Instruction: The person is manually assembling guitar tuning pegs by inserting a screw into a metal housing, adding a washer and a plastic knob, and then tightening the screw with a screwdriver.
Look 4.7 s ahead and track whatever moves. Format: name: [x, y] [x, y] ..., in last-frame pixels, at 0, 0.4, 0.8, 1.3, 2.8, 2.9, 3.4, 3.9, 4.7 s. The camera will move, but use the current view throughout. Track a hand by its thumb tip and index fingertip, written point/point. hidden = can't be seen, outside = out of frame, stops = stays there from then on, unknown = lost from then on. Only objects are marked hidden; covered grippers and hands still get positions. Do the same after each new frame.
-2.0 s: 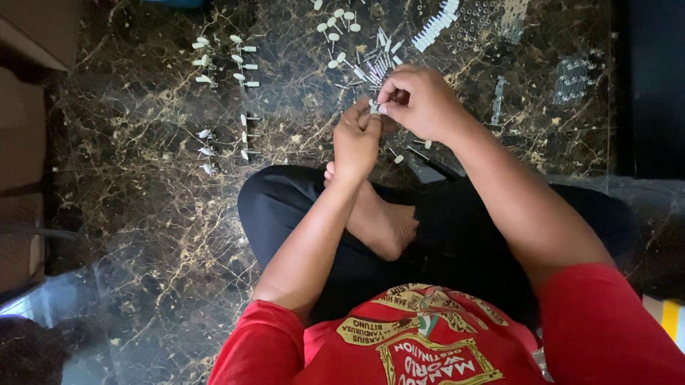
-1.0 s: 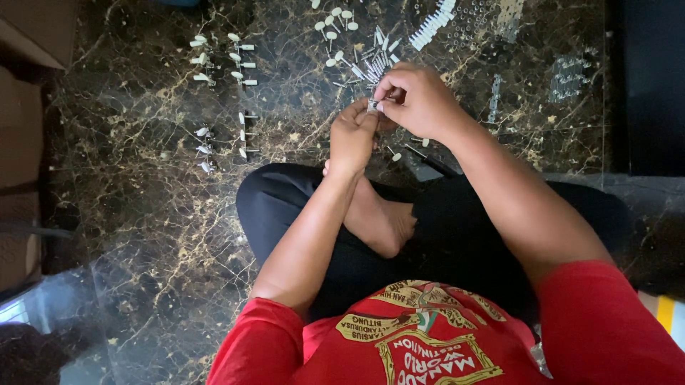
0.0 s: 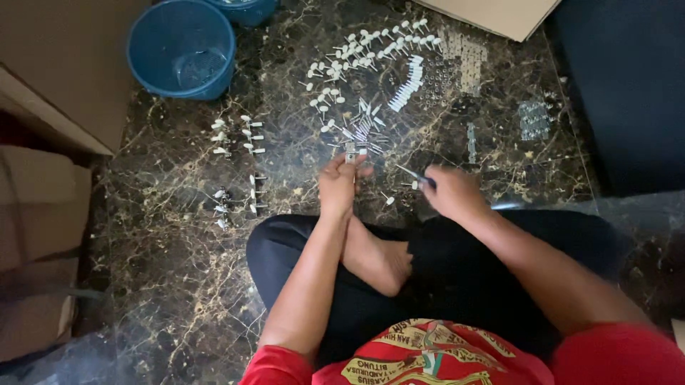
black-handled screwdriver: [422, 179] [392, 162] [380, 166] [378, 165] [368, 168] [368, 169] stops
right hand: [426, 185]/[428, 182] [402, 169]/[391, 158] [393, 175]/[385, 164] [392, 171]/[389, 166] [375, 176]/[385, 171] [374, 174]/[400, 174] [379, 177]/[385, 172] [372, 170]/[396, 162] [379, 178]/[389, 173]

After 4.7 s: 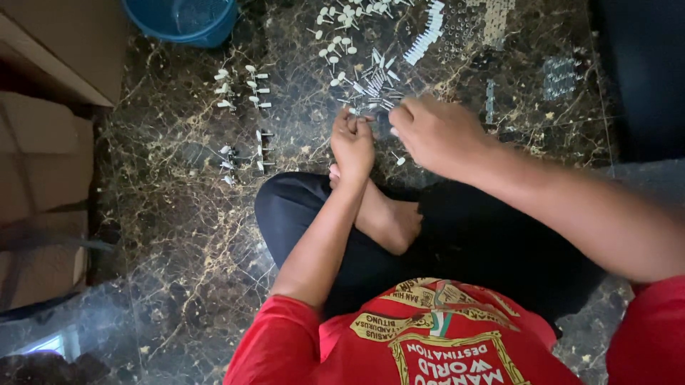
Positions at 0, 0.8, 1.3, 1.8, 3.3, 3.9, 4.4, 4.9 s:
metal tuner plate assembly: [356, 114] [358, 115] [357, 126] [356, 110] [352, 100] [370, 86] [375, 91] [380, 88]
black-handled screwdriver: [386, 121] [389, 126] [440, 135] [421, 176] [428, 175] stops
tuning key with white knob: hidden hidden [426, 143] [426, 143] [426, 143] [426, 120] [404, 98] [404, 98]
left hand: [359, 120]/[351, 109] [358, 124]/[348, 109] [356, 116]/[351, 107] [360, 111]/[352, 95] [354, 111]/[355, 104] [374, 101]/[371, 88] [376, 107]/[384, 95] [381, 102]/[382, 91]
right hand: [395, 128]/[406, 123] [394, 136]/[408, 140] [453, 150]/[449, 141] [429, 170]/[430, 170] [436, 127]/[436, 123] [426, 125]/[425, 118] [405, 97]/[401, 93] [397, 97]/[398, 92]

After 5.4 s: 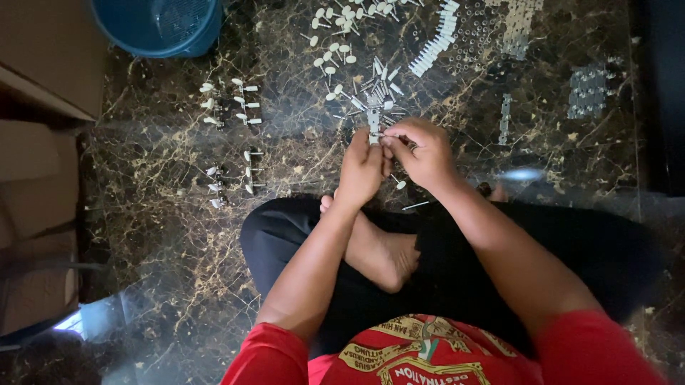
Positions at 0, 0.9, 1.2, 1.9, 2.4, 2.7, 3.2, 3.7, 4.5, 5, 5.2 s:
metal tuner plate assembly: [374, 124] [382, 121] [375, 121] [354, 127] [361, 119] [362, 122] [350, 118] [359, 119] [388, 130] [398, 131] [391, 123]
tuning key with white knob: [391, 139] [395, 135] [391, 131] [368, 126] [374, 126] [375, 125] [363, 119] [374, 122] [395, 147] [405, 148] [399, 140]
white plastic roller post: [396, 89] [396, 89] [396, 89] [396, 89] [396, 89] [396, 89] [396, 89] [395, 90] [416, 140] hidden hidden
left hand: [375, 146]/[383, 134] [377, 145]/[383, 144] [374, 141]/[386, 152] [359, 143]/[367, 134] [364, 137]/[372, 133] [365, 137]/[374, 132] [355, 130]/[361, 126] [362, 134]/[370, 132] [384, 152]/[391, 162] [391, 152]/[394, 141] [382, 144]/[387, 136]
right hand: [386, 136]/[384, 135] [391, 130]/[393, 129] [383, 134]/[383, 121] [464, 102]/[465, 98] [479, 58]/[476, 59] [504, 58]/[498, 54] [482, 65]/[479, 69] [398, 97]/[400, 96] [423, 142]/[408, 126] [400, 155]/[394, 143] [406, 132]/[403, 128]

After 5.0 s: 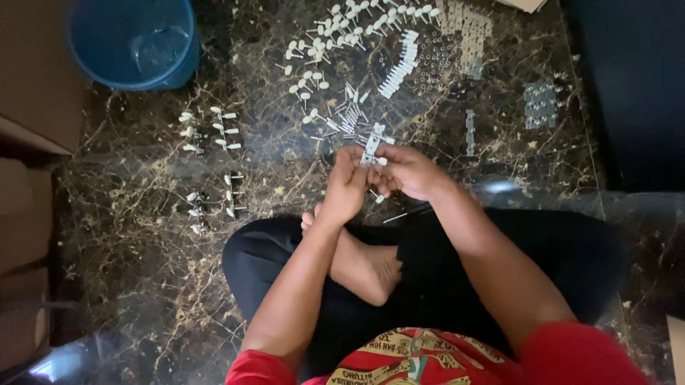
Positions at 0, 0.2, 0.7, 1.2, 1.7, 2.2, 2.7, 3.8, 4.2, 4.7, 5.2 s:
metal tuner plate assembly: [372, 145] [366, 139] [366, 145] [370, 145] [368, 153] [360, 146] [350, 142] [349, 139] [350, 143] [350, 146] [352, 139]
tuning key with white knob: [381, 161] [375, 155] [375, 160] [380, 160] [378, 166] [370, 158] [362, 149] stops
small metal gear washer: hidden hidden hidden hidden hidden hidden [454, 91] [405, 135] [405, 136] [405, 138] [400, 126]
left hand: [367, 165]/[369, 155] [359, 159]/[362, 151] [356, 161]/[362, 144] [361, 163]/[363, 141] [364, 165]/[370, 158] [357, 161]/[358, 148] [351, 155]/[351, 144] stops
right hand: [377, 169]/[370, 158] [381, 147]/[377, 144] [374, 157]/[370, 150] [375, 152]/[373, 148] [371, 161]/[371, 154] [375, 159]/[371, 147] [452, 95]/[453, 92] [403, 137]/[410, 151] [406, 141]/[405, 133] [409, 135]/[405, 133] [396, 132]/[392, 125]

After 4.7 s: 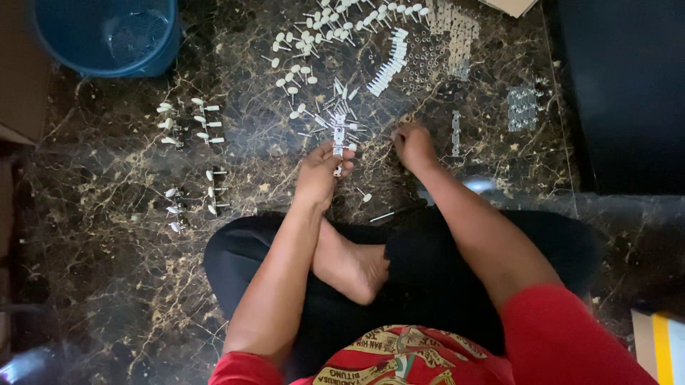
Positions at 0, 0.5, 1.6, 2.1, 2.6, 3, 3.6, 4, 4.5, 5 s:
metal tuner plate assembly: [339, 143] [342, 137] [354, 144] [355, 144] [359, 140] [364, 140] [361, 141] [362, 142] [361, 146] [358, 149]
tuning key with white knob: [352, 148] [355, 146] hidden hidden [370, 152] stops
small metal gear washer: [394, 137] [391, 125] [351, 156] hidden hidden hidden hidden hidden hidden hidden
left hand: [339, 159]/[337, 146] [338, 156]/[339, 143] [342, 160]/[343, 142] [347, 165]/[349, 144] [350, 157]/[351, 138] [351, 157]/[356, 140] [351, 156]/[354, 148] [350, 157]/[351, 149] [353, 161]/[345, 145] [351, 159]/[355, 145]
right hand: [398, 134]/[394, 131] [387, 131]/[383, 124] [356, 156]/[356, 158] [359, 156]/[367, 158] [354, 160]/[362, 142] [359, 154]/[358, 148] [373, 159]/[369, 142] [355, 160]/[357, 141] [360, 157]/[362, 145] [362, 159]/[358, 144]

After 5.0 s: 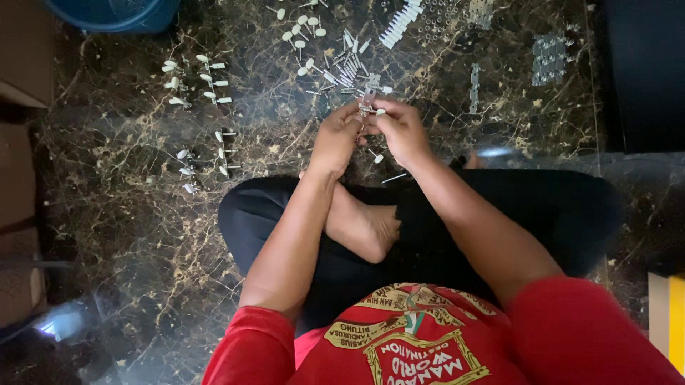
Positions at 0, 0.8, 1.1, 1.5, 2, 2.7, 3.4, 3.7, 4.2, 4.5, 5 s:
metal tuner plate assembly: [366, 105] [359, 103] [360, 102] [365, 105] [359, 131] [369, 115] [366, 109] stops
left hand: [359, 115]/[364, 101] [355, 114]/[360, 106] [354, 115]/[358, 108] [356, 119]/[359, 113] [365, 119]/[367, 120] [363, 122]/[367, 120] [358, 117]/[368, 112] [359, 115]/[367, 111] [359, 117]/[368, 111] [362, 112]/[370, 110] [360, 117]/[363, 112]
right hand: [371, 115]/[366, 99] [439, 83]/[434, 76] [396, 104]/[393, 98] [377, 121]/[371, 118] [364, 122]/[375, 123] [409, 86]/[410, 79] [417, 90]/[424, 89] [417, 74]/[423, 77] [442, 38]/[446, 36] [443, 49]/[449, 41] [427, 90]/[426, 90]

